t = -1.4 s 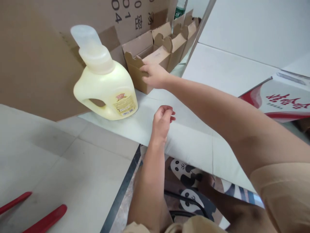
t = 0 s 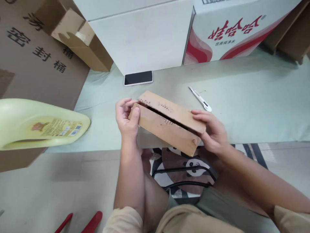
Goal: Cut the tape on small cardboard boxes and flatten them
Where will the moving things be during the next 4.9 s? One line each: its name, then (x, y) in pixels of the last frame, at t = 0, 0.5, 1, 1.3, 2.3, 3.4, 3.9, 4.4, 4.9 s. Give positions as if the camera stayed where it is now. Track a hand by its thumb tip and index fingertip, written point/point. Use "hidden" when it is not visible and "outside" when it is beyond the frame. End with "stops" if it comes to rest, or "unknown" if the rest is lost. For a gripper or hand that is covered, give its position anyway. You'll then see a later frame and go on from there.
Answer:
small brown cardboard box: (167, 123) (164, 129) (150, 131) (144, 130) (148, 131) (147, 133) (166, 126) (159, 88) (172, 84)
left hand: (137, 107)/(132, 100) (137, 110)/(144, 109) (137, 113)/(146, 111) (137, 114)/(145, 111) (137, 113)/(145, 110) (137, 114)/(145, 111) (135, 110)/(142, 107) (130, 97)/(135, 100) (141, 100)/(153, 108)
right hand: (197, 130)/(195, 116) (209, 124)/(195, 117) (144, 82)/(141, 76) (142, 85)/(139, 79) (147, 86)/(140, 79) (153, 84)/(151, 80) (191, 122)/(185, 119) (188, 124)/(173, 113) (190, 130)/(178, 119)

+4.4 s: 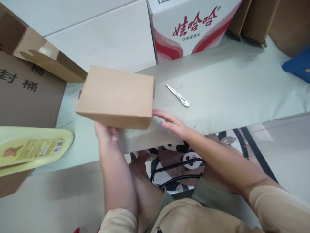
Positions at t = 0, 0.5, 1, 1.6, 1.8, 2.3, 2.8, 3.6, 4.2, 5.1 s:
small brown cardboard box: (117, 97) (130, 90) (130, 99) (138, 100) (138, 99) (152, 100) (152, 96) (152, 95) stops
white utility knife: (178, 96) (178, 96) (178, 96) (178, 105) (179, 106) (190, 92) (204, 123) (185, 124) (189, 122) (187, 124)
left hand: (102, 107)/(112, 108) (117, 108)/(133, 112) (131, 121)/(135, 112) (144, 125)/(144, 111) (146, 125)/(145, 113) (159, 126)/(158, 115) (163, 125)/(154, 110) (166, 124)/(157, 108) stops
right hand: (160, 125)/(147, 116) (159, 132)/(145, 123) (168, 117)/(163, 125) (178, 108)/(174, 96) (176, 108)/(177, 98) (188, 91)/(184, 88) (194, 122)/(186, 113) (169, 118)/(170, 117) (171, 116)/(172, 115) (172, 118)/(170, 119)

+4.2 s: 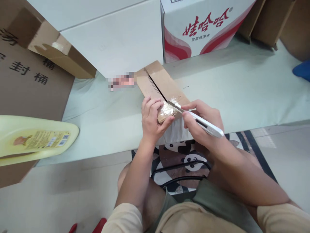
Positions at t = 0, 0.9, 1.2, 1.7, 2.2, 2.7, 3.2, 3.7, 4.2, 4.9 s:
small brown cardboard box: (161, 91) (161, 90) (162, 90) (161, 91) (161, 91) (162, 91) (162, 92) (161, 92) (151, 93) (147, 91)
white utility knife: (198, 120) (197, 121) (202, 123) (208, 124) (208, 127) (209, 127) (212, 130) (214, 130) (202, 112) (180, 114)
left hand: (174, 119)/(163, 105) (173, 119)/(163, 105) (173, 119)/(162, 106) (172, 119)/(162, 106) (172, 119)/(161, 106) (173, 120)/(163, 106) (172, 120)/(162, 107) (171, 120)/(161, 107) (151, 118)/(144, 108) (141, 117)/(134, 109)
right hand: (180, 113)/(180, 112) (181, 115)/(179, 116) (184, 116)/(181, 117) (188, 116)/(185, 118) (187, 119)/(182, 119) (189, 121)/(184, 121) (190, 121)/(186, 123) (192, 122)/(188, 126) (188, 108)/(186, 106) (181, 117)/(176, 111)

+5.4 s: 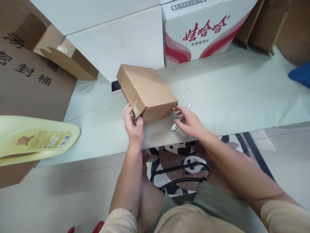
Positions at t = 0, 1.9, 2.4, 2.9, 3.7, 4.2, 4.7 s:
small brown cardboard box: (147, 93) (154, 93) (160, 94) stops
left hand: (140, 118)/(135, 106) (137, 115)/(140, 112) (142, 113)/(142, 112) (145, 114)/(142, 108) (144, 114)/(143, 110) stops
right hand: (175, 121)/(171, 109) (173, 119)/(172, 103) (174, 118)/(175, 102) (174, 117)/(177, 110) (174, 117)/(176, 108) (175, 117)/(176, 108) (175, 117)/(176, 106)

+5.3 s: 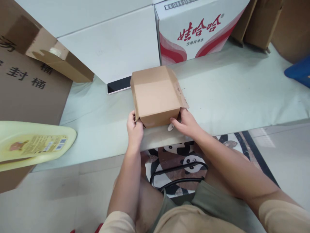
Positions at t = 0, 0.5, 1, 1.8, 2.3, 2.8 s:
left hand: (140, 115)/(140, 112) (141, 115)/(140, 112) (142, 116)/(140, 113) (139, 116)/(139, 112) (147, 118)/(143, 111) (144, 117)/(141, 115)

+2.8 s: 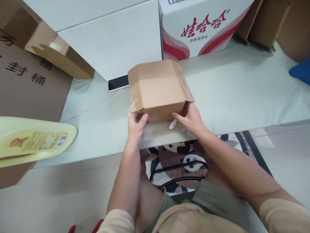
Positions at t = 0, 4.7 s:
small brown cardboard box: (160, 91) (144, 102)
right hand: (172, 113)/(179, 104) (186, 100)/(183, 99)

